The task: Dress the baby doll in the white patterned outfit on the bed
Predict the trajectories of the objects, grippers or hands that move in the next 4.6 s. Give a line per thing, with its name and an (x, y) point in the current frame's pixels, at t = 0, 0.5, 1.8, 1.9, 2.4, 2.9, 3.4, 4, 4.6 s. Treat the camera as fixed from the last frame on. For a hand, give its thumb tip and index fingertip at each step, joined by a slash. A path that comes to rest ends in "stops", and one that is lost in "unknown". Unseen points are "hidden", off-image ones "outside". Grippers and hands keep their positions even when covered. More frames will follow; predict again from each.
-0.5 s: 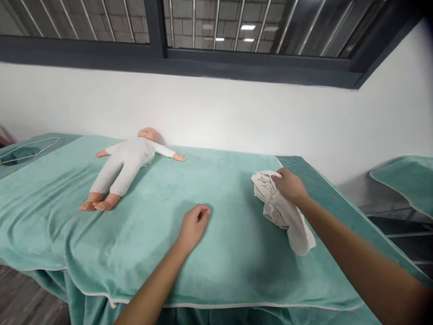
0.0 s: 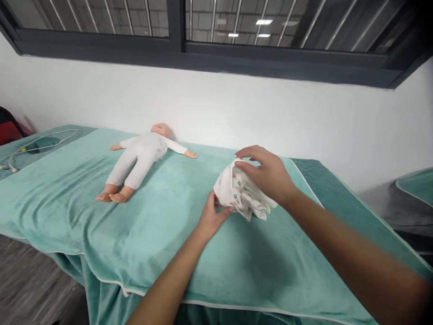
white patterned baby shirt: (240, 191) (224, 182) (231, 193) (233, 195) (235, 197) (233, 196) (218, 208) (220, 184) (228, 183)
white patterned baby pants: (249, 193) (225, 184) (321, 213) (309, 224) (310, 226) (309, 229) (312, 226) stops
left hand: (234, 205)/(222, 188) (214, 191)/(211, 184) (206, 189)/(207, 192) (207, 189)/(208, 193) (211, 192)/(211, 189) (213, 192)/(213, 189) (231, 174)/(230, 175) (178, 154)/(186, 147) (185, 152)/(193, 144)
right hand: (240, 160)/(237, 159) (229, 183)/(232, 177) (322, 191)/(335, 182) (300, 206)/(301, 198) (298, 217)/(297, 201) (291, 213)/(301, 199) (225, 174)/(219, 172) (265, 157)/(259, 153) (274, 163)/(266, 159)

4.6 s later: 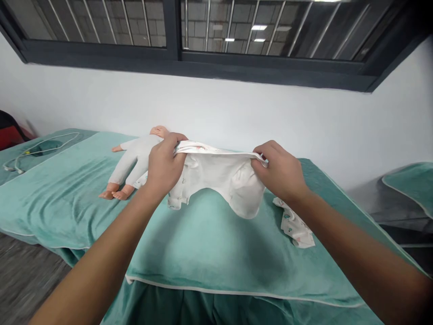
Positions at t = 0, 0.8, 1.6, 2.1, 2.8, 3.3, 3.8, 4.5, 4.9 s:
white patterned baby shirt: (216, 175) (216, 183) (217, 201) (217, 201) (216, 190) (215, 187) (214, 186) (218, 187) (219, 187)
left hand: (181, 150)/(188, 143) (180, 150)/(183, 145) (198, 170)/(196, 165) (208, 184)/(205, 180) (207, 171)/(204, 164) (209, 168)/(203, 163) (212, 178)/(207, 171) (210, 181)/(207, 175) (210, 181)/(208, 176)
right hand: (259, 159)/(253, 156) (272, 163)/(259, 158) (237, 177)/(236, 168) (219, 183)/(225, 178) (222, 173)/(226, 166) (219, 171)/(218, 167) (216, 176)/(223, 169) (262, 183)/(267, 184) (275, 174)/(275, 173)

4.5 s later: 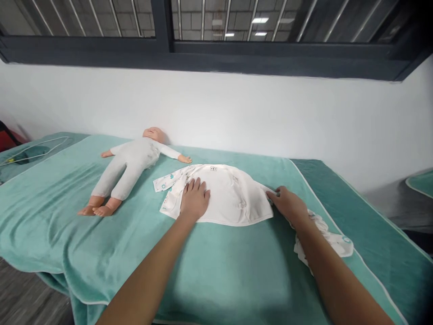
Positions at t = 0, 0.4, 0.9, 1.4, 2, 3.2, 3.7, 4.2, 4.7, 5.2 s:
left hand: (208, 190)/(205, 182) (208, 190)/(206, 184) (208, 190)/(207, 185) (201, 189)/(206, 182) (163, 193)/(157, 184) (174, 195)/(170, 189) (167, 198)/(167, 192) (169, 196)/(172, 199) (167, 194)/(165, 208) (164, 199)/(164, 191)
right hand: (269, 191)/(275, 192) (285, 181)/(284, 178) (264, 188)/(262, 184) (210, 183)/(207, 176) (194, 185)/(199, 174) (187, 185)/(192, 174) (186, 186)/(184, 182) (189, 185)/(189, 179) (192, 172)/(193, 167) (186, 177)/(183, 168)

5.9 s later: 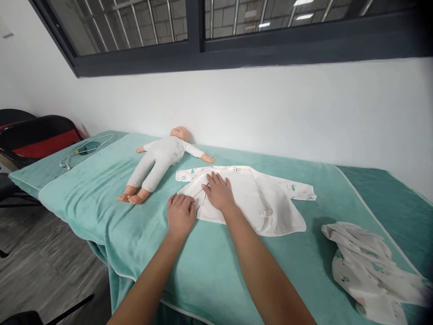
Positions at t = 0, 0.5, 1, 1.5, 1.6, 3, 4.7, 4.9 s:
baby doll: (168, 151) (168, 151) (168, 151) (168, 151) (168, 151) (168, 151) (246, 180) (248, 181)
left hand: (190, 202)/(195, 203) (188, 208)/(193, 207) (197, 217)/(199, 202) (196, 218)/(200, 208) (197, 219)/(201, 208) (192, 218)/(199, 212) (233, 185)/(232, 177) (227, 185)/(228, 182)
right hand: (203, 184)/(207, 175) (205, 180)/(207, 171) (225, 177)/(225, 169) (235, 180)/(238, 171) (235, 183)/(238, 174) (263, 194)/(266, 185) (245, 152)/(251, 152) (247, 153)/(256, 144)

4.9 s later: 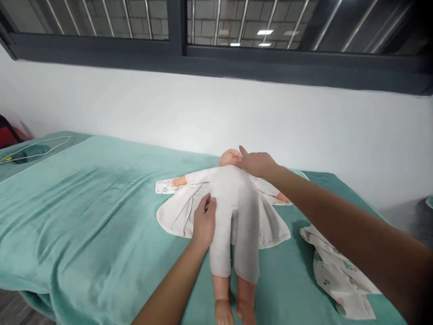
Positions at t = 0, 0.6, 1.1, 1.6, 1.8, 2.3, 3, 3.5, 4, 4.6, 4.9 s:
baby doll: (233, 190) (234, 193) (243, 196) (243, 194) (243, 195) (242, 195) (228, 194) (225, 195) (226, 195) (220, 193) (220, 193)
white patterned baby shirt: (227, 209) (208, 214) (208, 214) (207, 216) (206, 217) (209, 213) (224, 211) (235, 213) (230, 202) (208, 197) (208, 193)
left hand: (215, 197)/(214, 192) (198, 190)/(199, 186) (181, 182)/(183, 181) (189, 181)/(190, 183) (194, 183)/(191, 180) (190, 182)/(192, 185) (201, 169)/(202, 172) (209, 172)/(207, 177) (234, 186)/(238, 187) (155, 192)/(158, 182) (154, 186)/(156, 180)
right hand: (231, 161)/(239, 152) (192, 175)/(197, 171) (194, 182)/(203, 181) (193, 184)/(199, 180) (197, 180)/(200, 176) (261, 184)/(259, 186) (246, 187)/(245, 179) (243, 187)/(244, 177) (237, 192)/(242, 176) (238, 191)/(241, 180) (211, 219)/(202, 212)

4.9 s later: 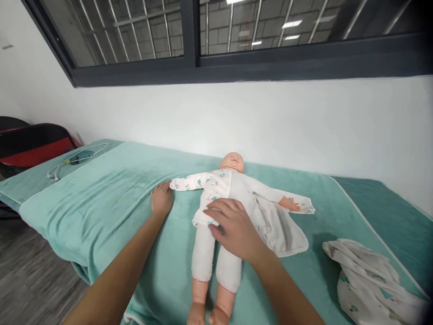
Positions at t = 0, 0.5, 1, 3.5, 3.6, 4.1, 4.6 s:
white patterned baby shirt: (220, 196) (220, 197) (218, 201) hidden (266, 211) (261, 212) (234, 198)
left hand: (170, 186)/(172, 181) (172, 186)/(171, 187) (171, 185)/(171, 189) (249, 189)/(252, 189) (246, 187)/(249, 185) (264, 186)/(267, 184) (226, 173)/(233, 174)
right hand: (218, 221)/(209, 213) (221, 221)/(212, 223) (252, 203)/(246, 204) unknown

